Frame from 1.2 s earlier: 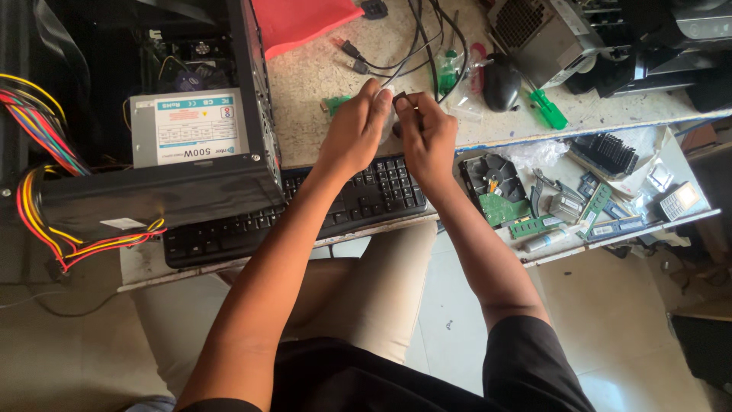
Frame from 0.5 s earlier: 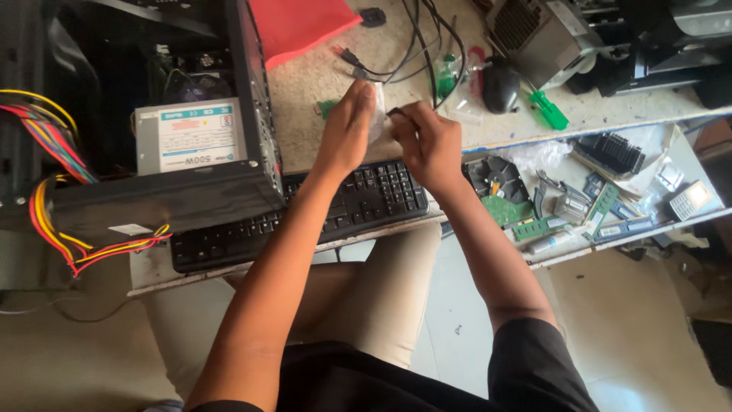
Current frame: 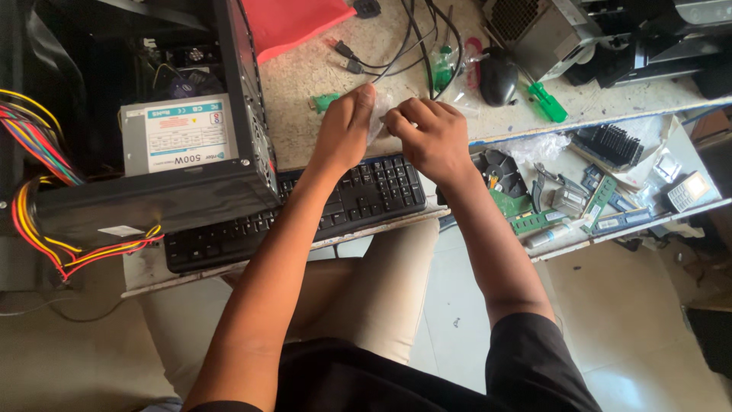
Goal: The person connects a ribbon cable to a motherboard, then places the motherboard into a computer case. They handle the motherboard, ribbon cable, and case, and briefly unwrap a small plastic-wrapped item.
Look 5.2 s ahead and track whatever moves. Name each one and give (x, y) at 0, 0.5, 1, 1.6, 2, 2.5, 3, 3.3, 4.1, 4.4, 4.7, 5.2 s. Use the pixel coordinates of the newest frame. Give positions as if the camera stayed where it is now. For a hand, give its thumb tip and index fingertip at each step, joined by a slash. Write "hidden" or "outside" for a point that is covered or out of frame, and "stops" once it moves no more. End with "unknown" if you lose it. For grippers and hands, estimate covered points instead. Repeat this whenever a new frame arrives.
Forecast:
left hand: (369, 85)/(374, 109) (368, 85)/(370, 115) (369, 87)/(372, 114) (369, 85)/(373, 118) (371, 89)/(365, 122) (372, 90)/(365, 127) (373, 87)/(366, 120) (373, 90)/(366, 124) (371, 90)/(368, 125) (369, 93)/(364, 130) (371, 89)/(368, 116) (390, 104)/(382, 90)
right hand: (399, 124)/(392, 121) (409, 119)/(403, 113) (428, 107)/(423, 100) (402, 138)/(395, 134) (418, 112)/(411, 111) (417, 107)/(417, 107) (406, 125)/(401, 122) (404, 119)/(401, 116) (409, 136)/(406, 131) (442, 95)/(430, 88) (406, 135)/(422, 111) (397, 115)/(404, 113)

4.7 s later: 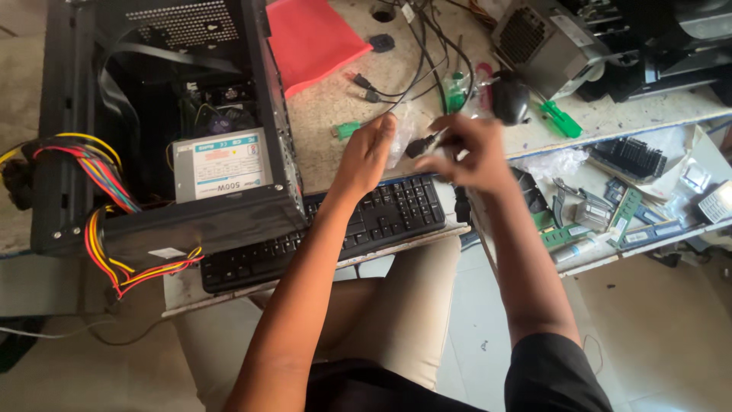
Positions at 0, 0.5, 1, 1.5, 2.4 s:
small clear plastic-wrapped packet: (400, 136) (407, 134) (412, 143) (425, 150) (413, 133)
left hand: (391, 117)/(389, 142) (409, 129)/(402, 117) (410, 130)/(406, 118) (415, 147)/(420, 127) (418, 132)/(394, 133)
right hand: (426, 157)/(440, 134) (417, 139)/(423, 137) (428, 135)/(431, 135) (435, 136)/(437, 144) (432, 138)/(438, 137)

